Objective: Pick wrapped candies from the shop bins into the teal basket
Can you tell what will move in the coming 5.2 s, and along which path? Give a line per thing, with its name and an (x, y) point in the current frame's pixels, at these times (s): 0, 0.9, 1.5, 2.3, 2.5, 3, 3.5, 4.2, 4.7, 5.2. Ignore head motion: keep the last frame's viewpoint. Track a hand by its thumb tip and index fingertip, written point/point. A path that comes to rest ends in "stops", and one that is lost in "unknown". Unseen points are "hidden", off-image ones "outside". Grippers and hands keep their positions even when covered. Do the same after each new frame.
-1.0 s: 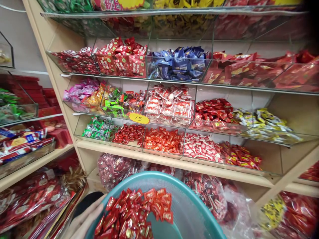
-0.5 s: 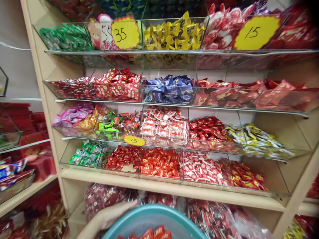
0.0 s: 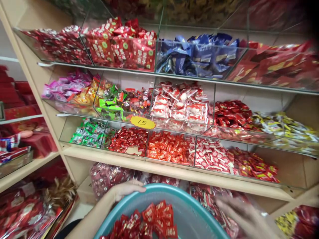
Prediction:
teal plastic basket: (160, 218) outside outside outside outside outside outside outside outside outside
orange-red wrapped candy: hidden (167, 153) outside (176, 232) (176, 232) (176, 232) (176, 231) hidden hidden hidden
orange-red wrapped candy: hidden hidden hidden hidden hidden hidden (170, 142) (166, 210) hidden hidden
left hand: (146, 192)/(147, 193) (150, 191)/(152, 193) stops
right hand: (218, 207)/(215, 201) (165, 151)/(168, 157) (171, 232)/outside (170, 217)/(177, 228) (175, 160)/(175, 164) (165, 149)/(168, 139) (167, 147)/(169, 139) outside/(169, 225) outside/(162, 233) (172, 152)/(173, 147)

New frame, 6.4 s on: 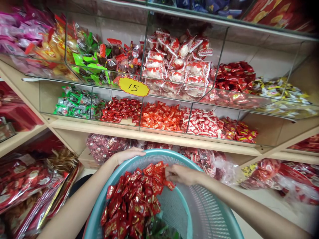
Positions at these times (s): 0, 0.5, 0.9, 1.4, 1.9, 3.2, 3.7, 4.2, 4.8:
teal plastic basket: (162, 201) (161, 195) (160, 192) (161, 195) (161, 193) (161, 191) (158, 188) (163, 200) (159, 189)
orange-red wrapped candy: hidden hidden hidden hidden hidden hidden (164, 116) (169, 130) (162, 165)
right hand: (168, 180)/(170, 182) (162, 170)/(162, 170) (173, 122)/(174, 118) (173, 122)/(173, 119) (173, 119)/(171, 121) (162, 130)/(165, 131) (163, 116)/(166, 117) (169, 132)/(171, 134) (160, 154)/(162, 157)

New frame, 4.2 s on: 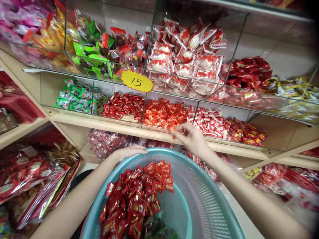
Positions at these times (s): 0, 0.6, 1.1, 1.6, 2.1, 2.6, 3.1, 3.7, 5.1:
teal plastic basket: (163, 200) (159, 189) (158, 179) (161, 189) (161, 193) (161, 186) (162, 187) (158, 199) (163, 194)
orange-red wrapped candy: (172, 129) (163, 164) hidden hidden hidden hidden hidden hidden hidden
orange-red wrapped candy: hidden hidden (161, 112) (172, 125) (169, 169) hidden hidden hidden hidden
orange-red wrapped candy: hidden hidden hidden hidden hidden hidden (163, 114) (159, 167) hidden
right hand: (173, 131)/(175, 134) (162, 154)/(164, 157) (159, 113)/(161, 111) (175, 125)/(170, 125) (173, 168)/(171, 174) (165, 120)/(163, 122) (165, 113)/(164, 116) (163, 163)/(164, 169) (167, 138)/(165, 133)

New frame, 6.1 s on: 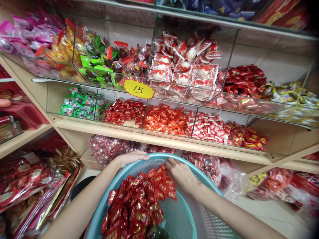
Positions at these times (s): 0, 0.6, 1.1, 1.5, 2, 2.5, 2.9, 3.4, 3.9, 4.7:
teal plastic basket: (164, 202) (162, 198) (162, 193) (163, 189) (164, 194) (163, 199) (163, 190) (161, 187) (165, 198) (164, 197)
orange-red wrapped candy: hidden hidden hidden hidden (153, 116) (155, 168) hidden hidden hidden hidden
orange-red wrapped candy: hidden hidden hidden hidden hidden hidden hidden (153, 122) (161, 119) (159, 169)
right hand: (172, 169)/(169, 169) (173, 169)/(173, 168) (153, 171)/(156, 167) (153, 123)/(151, 116) (153, 119)/(153, 114) (159, 172)/(158, 169) (158, 137)/(158, 136) (149, 124)/(152, 122) (161, 123)/(163, 125) (162, 168)/(165, 165)

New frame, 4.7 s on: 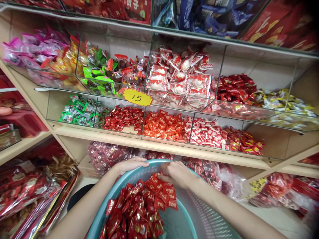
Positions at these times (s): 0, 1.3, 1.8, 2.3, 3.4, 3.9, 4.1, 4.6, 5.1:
teal plastic basket: (163, 206) (165, 214) (166, 217) (166, 218) (164, 210) (165, 210) (167, 214) (167, 217) (167, 219)
orange-red wrapped candy: hidden (176, 125) (180, 187) (178, 189) (177, 188) (176, 187) (176, 187) (177, 187) hidden
orange-red wrapped candy: hidden hidden hidden hidden hidden hidden hidden (178, 129) (181, 188)
right hand: (161, 175)/(164, 172) (178, 128)/(175, 126) (183, 185)/(183, 186) (184, 190)/(184, 186) (186, 186)/(186, 184) (173, 129)/(175, 127) (175, 130)/(176, 127) (178, 132)/(180, 129) (186, 192)/(187, 189)

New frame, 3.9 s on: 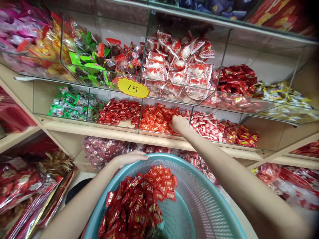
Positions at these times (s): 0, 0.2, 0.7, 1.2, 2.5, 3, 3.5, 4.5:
teal plastic basket: (162, 202) (164, 206) (164, 209) (164, 210) (164, 210) (163, 205) (164, 206) (165, 208)
orange-red wrapped candy: hidden hidden (176, 123) (178, 181) (176, 177) (174, 177) (176, 180) (176, 180)
orange-red wrapped candy: hidden hidden hidden hidden hidden hidden (170, 126) (169, 157)
right hand: (171, 123)/(173, 121) (172, 124)/(173, 121) (175, 126)/(178, 123) (182, 184)/(184, 181) (180, 179)/(178, 178) (176, 176)/(174, 172) (170, 128)/(171, 126) (172, 160)/(173, 157)

